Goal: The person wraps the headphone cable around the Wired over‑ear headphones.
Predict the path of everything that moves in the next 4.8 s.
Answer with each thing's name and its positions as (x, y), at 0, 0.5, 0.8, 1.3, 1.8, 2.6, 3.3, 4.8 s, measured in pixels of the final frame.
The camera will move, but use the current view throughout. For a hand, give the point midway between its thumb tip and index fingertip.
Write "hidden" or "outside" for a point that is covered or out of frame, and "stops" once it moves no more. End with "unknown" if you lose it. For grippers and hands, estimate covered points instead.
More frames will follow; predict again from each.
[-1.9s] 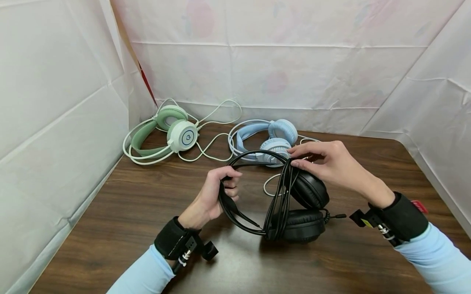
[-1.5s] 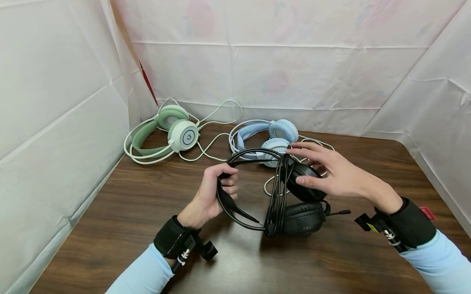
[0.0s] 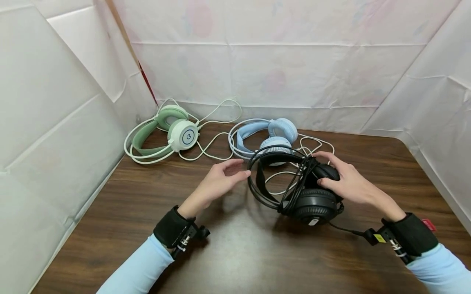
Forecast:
black over-ear headphones: (300, 186) (339, 174) (365, 163) (384, 163) (383, 169) stops
light blue over-ear headphones with cable: (266, 139) (266, 139) (266, 139) (266, 139) (266, 139) (266, 139) (265, 141) (271, 169)
left hand: (241, 167) (228, 166) (221, 162) stops
right hand: (311, 168) (358, 158) (391, 152) (417, 160) (410, 159) (287, 149) (270, 151) (298, 175)

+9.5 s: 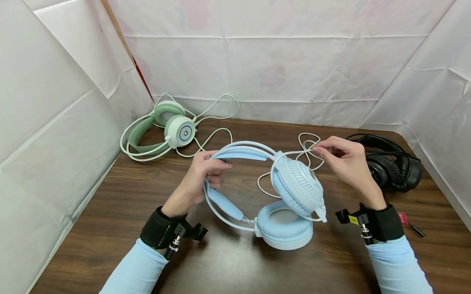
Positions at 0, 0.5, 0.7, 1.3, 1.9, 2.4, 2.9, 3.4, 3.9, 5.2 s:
light blue over-ear headphones with cable: (270, 194) (266, 174) (263, 164) (256, 149) (246, 137) (240, 135) (235, 133) (234, 136) (236, 139) (245, 153)
left hand: (222, 168) (207, 159) (206, 155) (200, 153) (194, 152) (191, 152) (188, 150) (188, 151) (190, 150) (201, 153)
right hand: (310, 153) (312, 148) (310, 148) (299, 155) (272, 176) (267, 184) (266, 185) (266, 187) (268, 192) (274, 181)

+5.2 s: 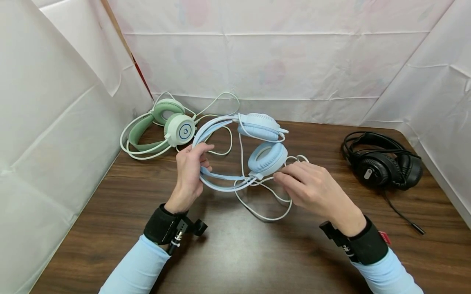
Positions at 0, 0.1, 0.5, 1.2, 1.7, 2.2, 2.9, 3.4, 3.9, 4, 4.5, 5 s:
light blue over-ear headphones with cable: (244, 151) (246, 153) (252, 159) (259, 168) (257, 169) (257, 171) (267, 185) (263, 179) (261, 176) (261, 174) (256, 170) (260, 178)
left hand: (200, 151) (202, 151) (207, 154) (216, 160) (217, 161) (220, 161) (232, 170) (227, 169) (225, 168) (223, 168) (220, 159) (226, 164)
right hand: (273, 179) (273, 180) (274, 176) (284, 176) (290, 166) (293, 164) (296, 168) (299, 160) (312, 152) (316, 149) (320, 143) (304, 130)

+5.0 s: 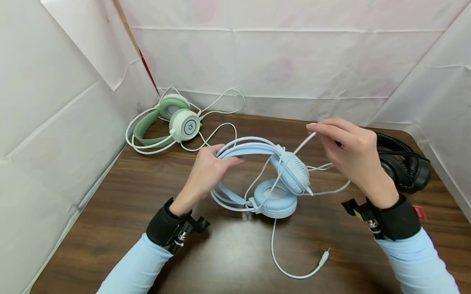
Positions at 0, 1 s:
right hand: (311, 130) (311, 102)

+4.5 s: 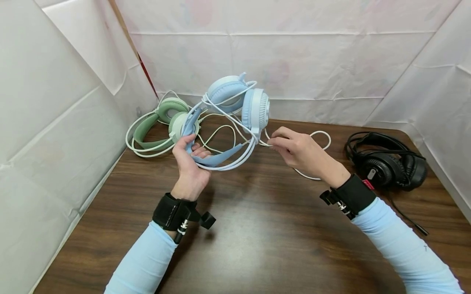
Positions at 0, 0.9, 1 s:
light blue over-ear headphones with cable: (228, 121) (210, 116) (207, 115)
left hand: (186, 141) (169, 139) (168, 139)
right hand: (266, 147) (274, 161) (276, 161)

